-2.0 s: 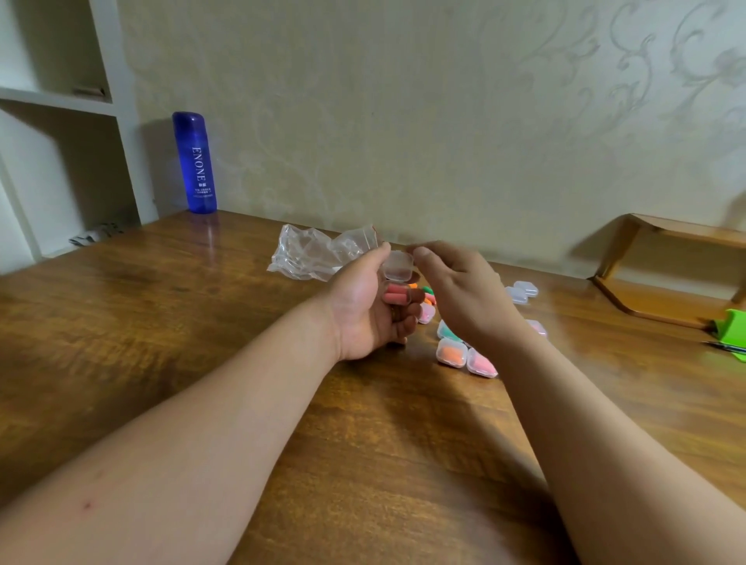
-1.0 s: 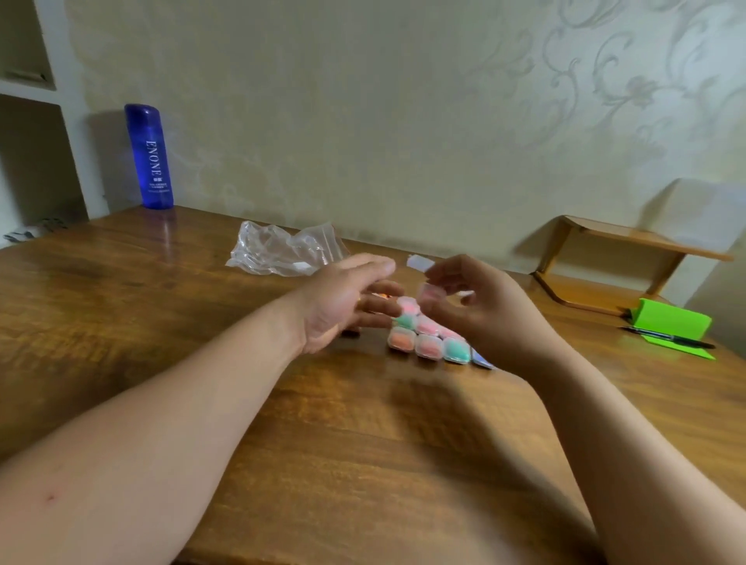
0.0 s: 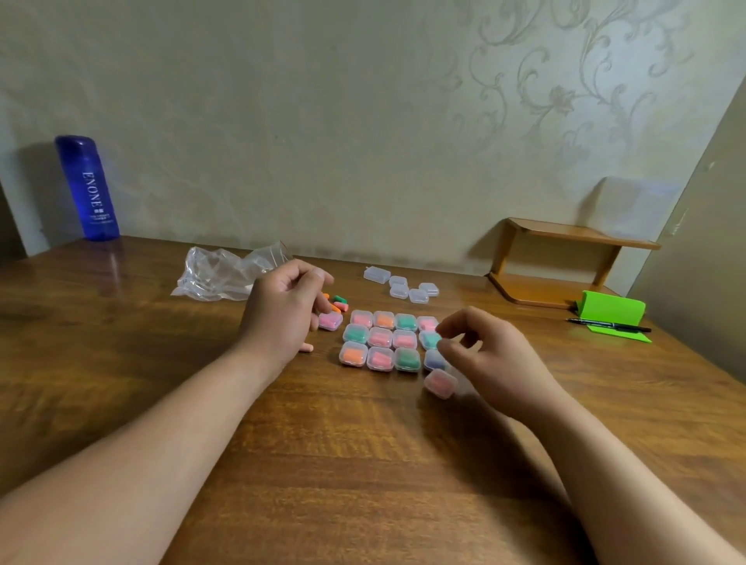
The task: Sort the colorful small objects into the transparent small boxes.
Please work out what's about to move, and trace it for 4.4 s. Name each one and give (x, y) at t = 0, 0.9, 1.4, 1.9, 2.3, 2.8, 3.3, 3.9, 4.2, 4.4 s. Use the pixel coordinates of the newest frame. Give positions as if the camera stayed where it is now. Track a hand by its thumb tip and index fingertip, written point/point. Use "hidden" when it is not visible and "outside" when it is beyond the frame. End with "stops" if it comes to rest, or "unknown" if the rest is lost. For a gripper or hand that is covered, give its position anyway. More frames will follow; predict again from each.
small clear hinged box: (399, 291) (385, 287) (356, 276) (340, 292) (354, 287) (349, 299) (352, 305) (355, 310) (346, 324) (315, 292)
left hand: (315, 268)/(331, 278) (285, 253)/(298, 270) (351, 279)/(357, 262) (342, 276)/(345, 288) (355, 297)/(355, 299) (355, 303)/(360, 285) (339, 299)/(356, 290) (350, 332)/(368, 318) (359, 293)/(379, 323) (311, 264)/(341, 294)
right hand: (437, 341)/(435, 330) (384, 287)/(384, 275) (367, 266)/(359, 274) (348, 295)/(345, 265) (364, 280)/(356, 273) (356, 288)/(361, 303) (370, 293)/(373, 305) (375, 284)/(365, 291) (361, 286)/(349, 294) (379, 274)/(365, 278)

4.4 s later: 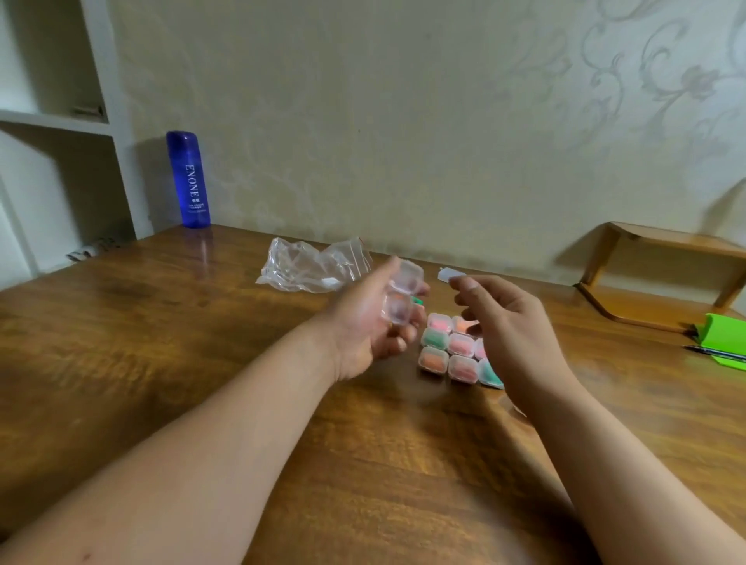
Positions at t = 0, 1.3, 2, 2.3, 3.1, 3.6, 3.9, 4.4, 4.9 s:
small clear hinged box: (401, 292) (354, 288) (367, 292) (366, 291) (313, 272) (321, 277) (350, 282) (383, 294) (388, 299)
green foam earplug: (418, 303) (413, 291) (362, 305) (361, 308) (315, 289) (321, 294) (348, 299) (379, 312) (384, 316)
green foam earplug: hidden hidden hidden hidden hidden (360, 286) (378, 277) (376, 303) (386, 307)
left hand: (396, 262)/(424, 297) (353, 274)/(373, 282) (368, 271)/(389, 282) (367, 273)/(386, 281) (297, 256)/(326, 266) (311, 267)/(335, 271) (344, 264)/(366, 274) (375, 270)/(405, 284) (376, 263)/(412, 290)
right hand: (471, 279)/(453, 282) (419, 295)/(428, 301) (376, 299)/(370, 298) (374, 297)/(370, 297) (377, 302)/(383, 309) (374, 285)/(372, 294) (391, 276)/(390, 279) (390, 294)/(384, 290) (416, 263)/(399, 257)

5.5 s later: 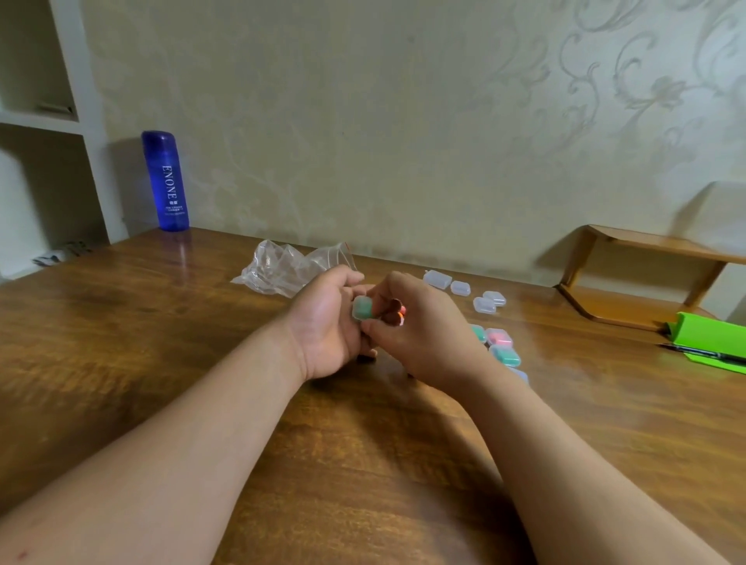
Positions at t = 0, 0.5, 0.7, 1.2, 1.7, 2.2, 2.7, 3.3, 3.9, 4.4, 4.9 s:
small clear hinged box: (362, 308) (372, 314) (376, 316) (398, 317) (480, 354) (484, 400) stops
small clear hinged box: (460, 288) (460, 288) (460, 288) (460, 288) (460, 288) (460, 288) (460, 288) (455, 285) (431, 302) (423, 297) (426, 306)
green foam earplug: (362, 312) hidden hidden hidden hidden hidden (485, 407) (485, 407) hidden hidden hidden
green foam earplug: (364, 304) hidden hidden hidden hidden hidden (485, 399) (485, 399) hidden hidden hidden
left hand: (366, 281)/(398, 300) (385, 305)/(391, 286) (388, 305)/(401, 290) (411, 307)/(415, 288) (405, 294)/(418, 285) (403, 294)/(419, 298) (364, 247)/(382, 277) (366, 244)/(384, 276) (426, 310)/(424, 281) (424, 301)/(424, 291) (430, 313)/(436, 290)
right hand: (366, 325)/(376, 312) (370, 314)/(386, 256) (374, 318)/(375, 271) (394, 323)/(401, 298) (473, 365)/(466, 340) (476, 408)/(461, 373) (473, 308)/(468, 307) (459, 291)/(458, 281) (434, 292)/(431, 284) (431, 300)/(429, 278) (433, 299)/(432, 312)

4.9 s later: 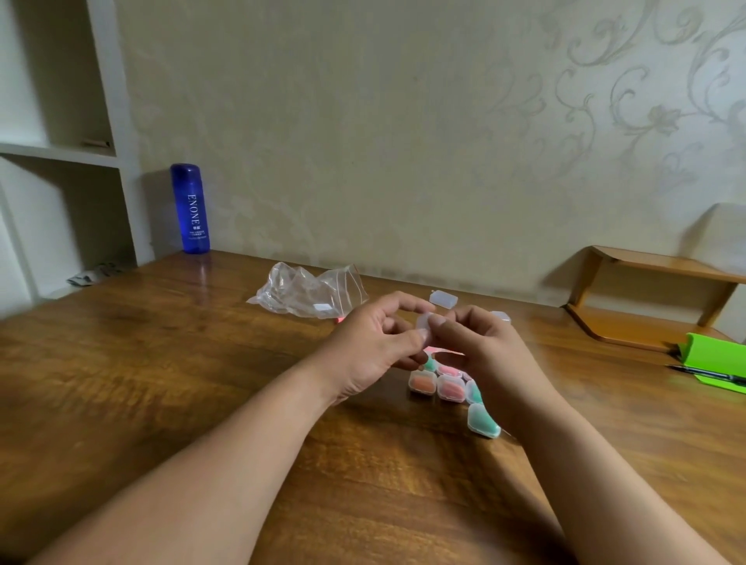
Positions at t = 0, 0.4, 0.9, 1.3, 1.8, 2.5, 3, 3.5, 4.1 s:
small clear hinged box: (425, 326) (427, 332) (424, 328) (427, 330) (419, 345) (340, 298) (376, 327) (374, 327) (319, 296)
pale peach foam earplug: (374, 370) (374, 370) (374, 370) hidden hidden (369, 367) (384, 329) (366, 343) hidden
left hand: (429, 333)/(435, 311) (429, 335)/(432, 320) (416, 325)/(420, 312) (425, 342)/(422, 324) (422, 307)/(447, 346) (332, 282)/(360, 296) (374, 303)/(400, 319) (372, 304)/(399, 322) (306, 279)/(338, 294)
right hand: (431, 320)/(432, 332) (427, 322)/(435, 335) (446, 323)/(441, 317) (457, 315)/(446, 321) (439, 312)/(426, 309) (365, 362)/(372, 361) (391, 329)/(388, 326) (371, 337)/(371, 331) (406, 308)/(398, 307)

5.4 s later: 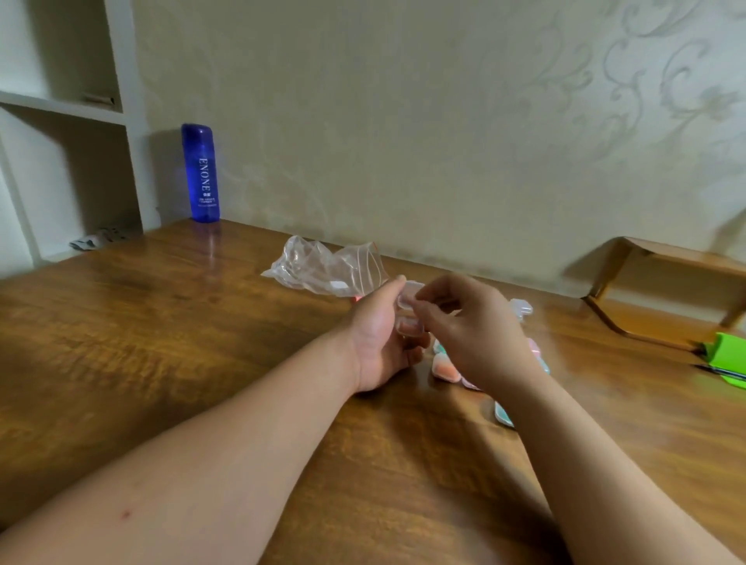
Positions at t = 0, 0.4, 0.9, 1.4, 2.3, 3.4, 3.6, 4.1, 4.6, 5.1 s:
small clear hinged box: (409, 311) (405, 309) (409, 312) (400, 316) (417, 317) (474, 396) (475, 399) stops
small clear hinged box: (515, 313) (515, 313) (515, 313) (515, 313) (515, 313) (515, 313) (515, 313) (501, 312) (490, 311) (472, 289)
pale peach foam earplug: (408, 327) (403, 332) (408, 331) hidden hidden hidden hidden (480, 406) stops
pale peach foam earplug: (408, 301) (404, 318) (410, 323) hidden hidden hidden hidden (482, 399) stops
left hand: (404, 280)/(435, 305) (401, 283)/(440, 305) (405, 278)/(441, 308) (391, 268)/(430, 305) (428, 314)/(430, 305) (416, 295)/(425, 287) (414, 293)/(425, 287) (425, 253)/(438, 256) (421, 264)/(435, 271) (426, 267)/(436, 273)
right hand: (415, 302)/(420, 304) (407, 318)/(410, 313) (449, 276)/(438, 291) (426, 286)/(411, 304) (440, 315)/(438, 278) (467, 396)/(458, 381) (466, 398)/(461, 376) (501, 299)/(489, 292) (496, 315)/(500, 320) (471, 292)/(467, 286)

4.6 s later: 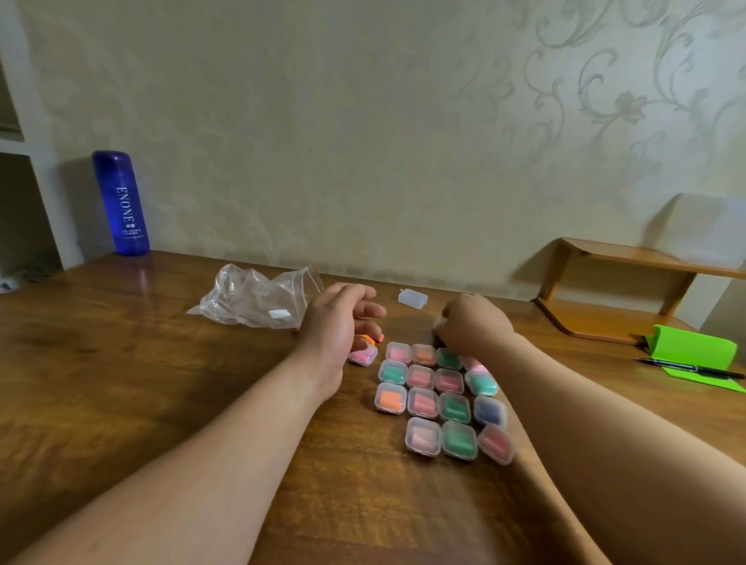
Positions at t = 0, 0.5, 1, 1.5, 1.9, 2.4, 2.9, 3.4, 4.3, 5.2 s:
small clear hinged box: (441, 325) (418, 306) (365, 327) (368, 329) (371, 335) (370, 344) (371, 341) (382, 362) (233, 304) (335, 334)
pink foam earplug: hidden hidden hidden hidden hidden hidden hidden (298, 327) (298, 327) (360, 310)
left hand: (357, 288)/(374, 294) (363, 291)/(375, 296) (356, 315)/(372, 326) (368, 332)/(374, 314) (372, 342)/(379, 318) (375, 359)/(382, 328) (365, 349)/(377, 320) (388, 393)/(410, 376) (226, 283)/(265, 295) (324, 311)/(362, 330)
right hand: (446, 329)/(451, 334) (417, 309)/(413, 303) (359, 331)/(363, 308) (379, 318)/(376, 305) (379, 320)/(383, 321) (368, 337)/(384, 335) (386, 327)/(392, 323) (388, 322)/(378, 328) (326, 320)/(316, 313) (361, 308)/(366, 306)

